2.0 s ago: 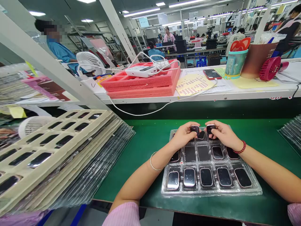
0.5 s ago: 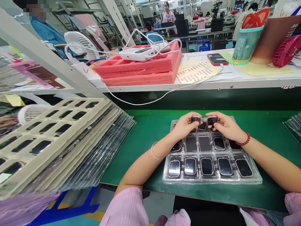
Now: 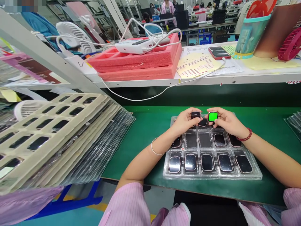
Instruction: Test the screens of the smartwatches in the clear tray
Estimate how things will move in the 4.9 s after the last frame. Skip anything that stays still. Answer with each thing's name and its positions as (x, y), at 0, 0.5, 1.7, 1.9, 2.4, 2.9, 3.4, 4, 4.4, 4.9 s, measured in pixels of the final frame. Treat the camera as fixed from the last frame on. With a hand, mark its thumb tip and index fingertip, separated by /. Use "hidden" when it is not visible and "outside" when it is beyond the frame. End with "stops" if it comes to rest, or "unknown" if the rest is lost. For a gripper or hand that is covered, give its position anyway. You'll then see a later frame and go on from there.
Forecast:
right hand: (212, 121)/(207, 112) (211, 122)/(207, 112) (211, 121)/(207, 115) (211, 118)/(207, 116) (210, 121)/(210, 120) (209, 124)/(207, 118) (210, 122)/(208, 120) (211, 125)/(207, 117) (212, 119)/(209, 120) (212, 123)/(206, 114)

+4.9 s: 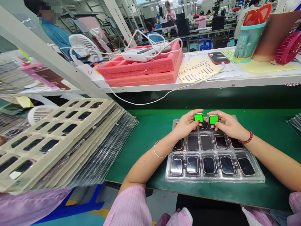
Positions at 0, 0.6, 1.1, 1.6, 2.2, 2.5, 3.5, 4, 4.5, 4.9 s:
square smartwatch: (214, 120) (214, 120) (213, 120) (215, 116) (216, 112) (217, 119) (217, 121) stops
left hand: (201, 125)/(203, 110) (203, 126)/(204, 114) (200, 125)/(203, 116) (204, 123)/(203, 109) (200, 116)/(202, 113) (204, 123)/(205, 112) (203, 123)/(205, 115) (203, 124)/(204, 115) stops
right hand: (213, 125)/(207, 116) (215, 127)/(208, 116) (214, 128)/(206, 116) (212, 123)/(210, 110) (218, 111)/(211, 113) (212, 124)/(209, 116) (212, 125)/(210, 119) (212, 126)/(210, 120) (213, 123)/(208, 120) (213, 123)/(208, 120)

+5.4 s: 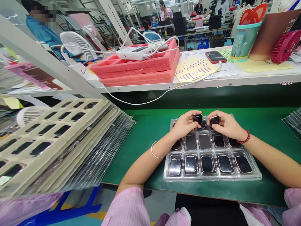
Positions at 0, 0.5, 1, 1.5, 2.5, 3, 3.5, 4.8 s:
square smartwatch: (198, 119) (202, 135) (189, 120) (198, 118) (196, 118) (195, 118) (196, 119) (201, 119)
square smartwatch: (214, 121) (215, 119) (221, 149) (224, 154) (215, 123) (213, 116) (211, 119) (209, 119)
left hand: (199, 125)/(202, 114) (193, 140)/(215, 129) (189, 137)/(202, 114) (204, 123)/(202, 113) unknown
right hand: (212, 127)/(208, 120) (212, 120)/(207, 115) (227, 150)/(208, 139) (234, 149)/(208, 136) unknown

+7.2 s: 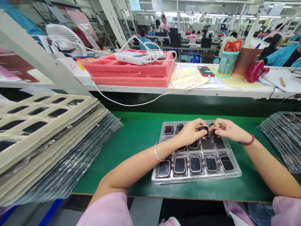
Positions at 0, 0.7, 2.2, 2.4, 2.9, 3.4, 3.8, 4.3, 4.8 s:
square smartwatch: (204, 130) (198, 122) (196, 123) (196, 123) (196, 123) (195, 121) (194, 121) (195, 123) (195, 121)
square smartwatch: (215, 131) (206, 121) (207, 123) (207, 123) (207, 124) (207, 121) (207, 121) (207, 123) (207, 121)
left hand: (206, 132)/(207, 128) (200, 121)/(197, 114) (199, 123)/(200, 120) (198, 123)/(200, 120) (197, 124)/(200, 120) (197, 127)/(200, 119) (194, 125)/(198, 119) (196, 118)/(199, 120) (197, 127)/(200, 118)
right hand: (212, 132)/(218, 130) (208, 122)/(203, 118) (203, 124)/(201, 122) (203, 123)/(201, 122) (203, 124)/(201, 122) (204, 127)/(202, 120) (205, 127)/(202, 122) (206, 120)/(201, 121) (205, 125)/(202, 118)

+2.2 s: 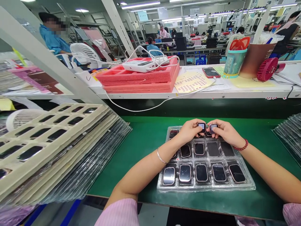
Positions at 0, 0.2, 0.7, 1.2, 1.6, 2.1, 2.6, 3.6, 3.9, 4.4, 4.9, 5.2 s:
left hand: (205, 128)/(206, 124) (204, 128)/(206, 124) (203, 129)/(207, 125) (203, 132)/(206, 123) (200, 130)/(204, 123) (202, 122)/(205, 125) (203, 132)/(206, 122) (202, 128)/(206, 125) stops
right hand: (210, 129)/(207, 126) (210, 128)/(207, 127) (210, 129)/(207, 127) (210, 132)/(208, 124) (211, 132)/(208, 126) (212, 125)/(207, 125) (211, 130)/(208, 122) (211, 128)/(206, 126) (211, 128)/(207, 126) (211, 131)/(205, 122) (212, 131)/(205, 122) (211, 128)/(205, 118)

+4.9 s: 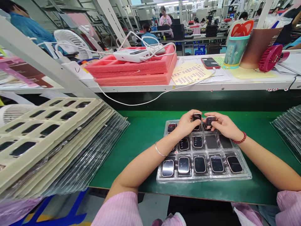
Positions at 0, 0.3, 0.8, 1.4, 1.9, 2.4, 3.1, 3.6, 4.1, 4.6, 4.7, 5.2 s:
left hand: (201, 122)/(202, 115) (199, 122)/(201, 114) (198, 122)/(201, 114) (197, 124)/(200, 112) (198, 124)/(202, 113) (198, 123)/(202, 114) (200, 114)/(202, 115) (201, 121)/(204, 113) (202, 120)/(203, 115) (200, 122)/(201, 116) (199, 122)/(201, 115) (198, 124)/(202, 113)
right hand: (210, 125)/(204, 116) (210, 122)/(204, 111) (209, 123)/(204, 114) (211, 124)/(204, 112) (209, 123)/(204, 112) (209, 123)/(204, 114) (209, 118)/(206, 118) (209, 122)/(206, 117) (208, 123)/(206, 117) (209, 121)/(204, 114) (210, 122)/(204, 114) (209, 124)/(206, 116)

